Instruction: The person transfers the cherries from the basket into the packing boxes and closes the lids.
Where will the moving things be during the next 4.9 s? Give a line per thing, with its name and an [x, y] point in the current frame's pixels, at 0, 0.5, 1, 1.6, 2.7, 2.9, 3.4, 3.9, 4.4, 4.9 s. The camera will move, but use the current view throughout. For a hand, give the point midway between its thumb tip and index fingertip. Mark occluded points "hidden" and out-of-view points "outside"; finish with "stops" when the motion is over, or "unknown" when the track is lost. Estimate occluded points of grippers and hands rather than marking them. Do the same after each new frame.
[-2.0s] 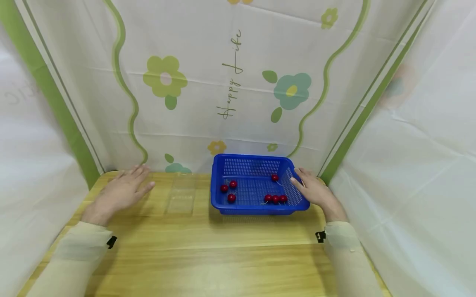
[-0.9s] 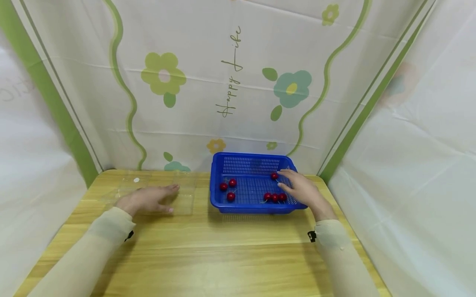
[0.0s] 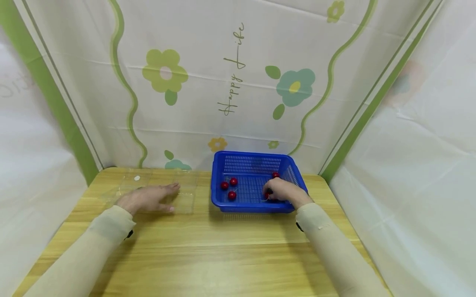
red cherry: [267, 194] [257, 188] [243, 181] [225, 178] [192, 189] [191, 192] [188, 198] stops
right hand: [266, 199] [255, 191] [241, 185] [221, 181] [188, 192] [188, 193] [185, 196] [196, 184] [211, 179] [224, 185]

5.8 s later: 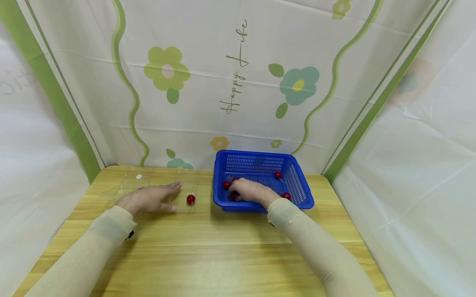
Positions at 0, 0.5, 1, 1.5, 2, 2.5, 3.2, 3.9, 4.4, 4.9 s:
red cherry: [234, 195] [234, 188] [231, 179] [220, 174] [207, 179] [196, 188] [187, 194] [182, 197] [180, 202] [179, 205]
right hand: [231, 200] [230, 193] [227, 184] [214, 178] [201, 183] [191, 192] [183, 200] [177, 202] [173, 198] [183, 189]

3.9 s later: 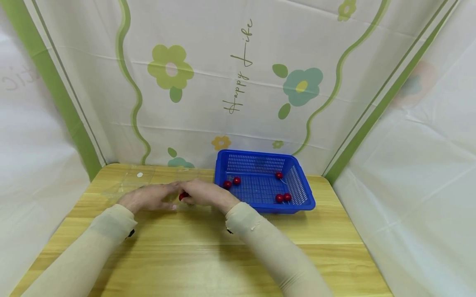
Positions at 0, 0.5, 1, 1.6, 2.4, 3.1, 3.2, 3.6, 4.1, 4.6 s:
red cherry: [228, 184] [228, 184] [228, 184] [228, 184] [228, 184] [228, 184] [228, 185] [229, 190] [230, 184] [230, 174]
right hand: [178, 201] [175, 197] [184, 188] [198, 182] [225, 174] [225, 189] [225, 190] [227, 196] [227, 188] [227, 175]

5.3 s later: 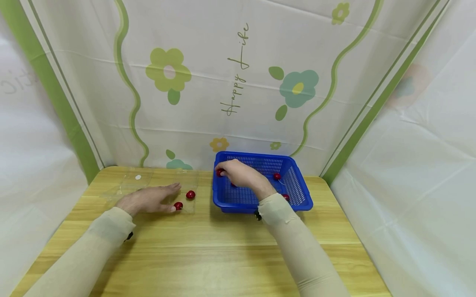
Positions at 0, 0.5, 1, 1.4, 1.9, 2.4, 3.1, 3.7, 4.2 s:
red cherry: [220, 172] [209, 178] [199, 184] [193, 190] [187, 198] [185, 202] [186, 198] [185, 200] [187, 205]
right hand: [217, 173] [206, 179] [196, 187] [189, 193] [184, 203] [182, 206] [184, 203] [182, 202] [188, 189]

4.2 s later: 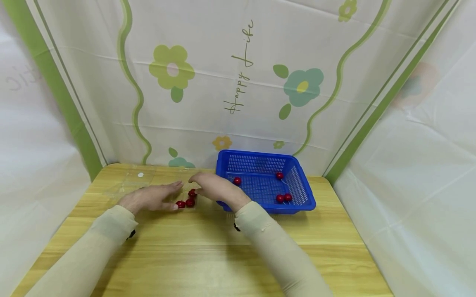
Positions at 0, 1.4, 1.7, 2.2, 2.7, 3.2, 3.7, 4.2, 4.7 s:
red cherry: [237, 181] [237, 181] [237, 181] [238, 184] [238, 185] [235, 181] [226, 176] [211, 179] [196, 186]
right hand: [191, 188] [229, 178] [231, 182] [235, 189] [237, 192] [232, 185] [222, 180] [207, 182] [192, 191]

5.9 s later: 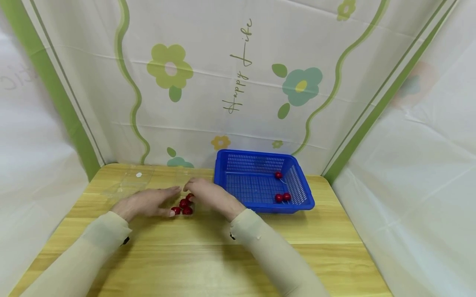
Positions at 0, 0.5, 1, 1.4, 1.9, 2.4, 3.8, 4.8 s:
red cherry: [190, 197] [188, 206] stops
red cherry: [176, 210] [173, 221] stops
red cherry: [187, 210] [186, 221] stops
red cherry: [184, 203] [182, 214] stops
clear plastic clamshell box: [183, 196] [182, 206] [182, 208] [182, 207] [182, 205] [181, 205] [181, 206] [181, 211]
left hand: [177, 203] [174, 214] [174, 210] [177, 195] [181, 185] [185, 183] [179, 177] [176, 195]
right hand: [185, 197] [190, 222] stops

